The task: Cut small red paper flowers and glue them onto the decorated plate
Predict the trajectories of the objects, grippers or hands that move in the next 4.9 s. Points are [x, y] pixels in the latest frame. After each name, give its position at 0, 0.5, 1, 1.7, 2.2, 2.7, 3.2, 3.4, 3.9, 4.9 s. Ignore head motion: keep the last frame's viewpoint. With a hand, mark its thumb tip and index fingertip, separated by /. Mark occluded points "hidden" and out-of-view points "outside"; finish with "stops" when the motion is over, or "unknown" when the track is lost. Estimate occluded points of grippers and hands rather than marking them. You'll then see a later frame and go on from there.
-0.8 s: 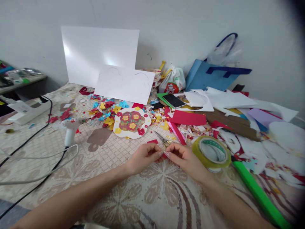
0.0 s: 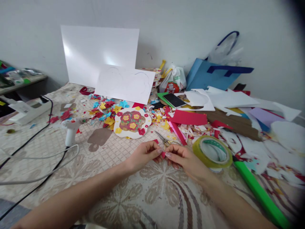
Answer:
left hand: [165, 150]/[161, 155] [165, 152]/[162, 155] [164, 151]/[160, 154] [164, 150]/[161, 154] [165, 151]/[161, 154] [166, 154]/[162, 152] [166, 154]/[163, 152] [163, 150]/[160, 148] [161, 154]/[163, 151] [165, 153]/[162, 152]

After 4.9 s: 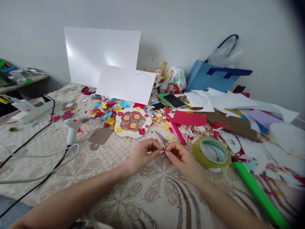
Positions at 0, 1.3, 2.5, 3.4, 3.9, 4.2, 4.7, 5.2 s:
left hand: [165, 152]/[162, 152] [165, 154]/[161, 149] [165, 152]/[161, 148] [163, 148]/[159, 146] [165, 152]/[161, 148] [161, 143]/[160, 145] [163, 149]/[160, 146] [165, 150]/[161, 150]

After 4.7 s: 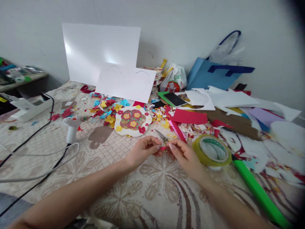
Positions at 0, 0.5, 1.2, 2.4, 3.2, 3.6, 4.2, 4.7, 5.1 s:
left hand: [163, 147]/[160, 145] [165, 148]/[162, 149] [165, 151]/[161, 148] [167, 153]/[165, 158] [165, 148]/[164, 154] [167, 151]/[166, 157] [165, 150]/[164, 154] stops
right hand: [170, 146]/[167, 148] [167, 149]/[167, 154] [167, 150]/[167, 153] [168, 153]/[165, 155] [171, 151]/[164, 148] [167, 149]/[169, 154] stops

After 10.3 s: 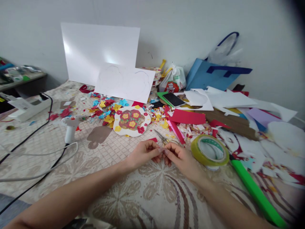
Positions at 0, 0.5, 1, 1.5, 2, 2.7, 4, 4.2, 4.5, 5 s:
left hand: [164, 150]/[160, 154] [163, 148]/[160, 153] [163, 151]/[161, 153] [165, 154]/[162, 157] [166, 153]/[163, 157] [166, 154]/[163, 158] [172, 152]/[169, 154] [173, 152]/[169, 154] [173, 154]/[169, 155] [172, 152]/[168, 154]
right hand: [163, 150]/[164, 155] [164, 149]/[164, 155] [165, 151]/[164, 152] [165, 151]/[165, 155] [165, 150]/[165, 153] [165, 150]/[165, 154] [171, 146]/[170, 149] [171, 146]/[170, 150] [170, 146]/[170, 149] [170, 144]/[168, 148]

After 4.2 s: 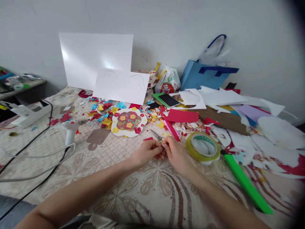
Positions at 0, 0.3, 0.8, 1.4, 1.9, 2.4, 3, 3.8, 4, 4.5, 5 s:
left hand: [166, 149]/[163, 152] [167, 151]/[163, 152] [165, 149]/[162, 152] [164, 151]/[162, 153] [162, 153]/[162, 152] [163, 150]/[161, 152] [161, 146]/[159, 148] [161, 147]/[159, 150] [161, 146]/[160, 151] [161, 146]/[159, 150] [163, 148]/[162, 151]

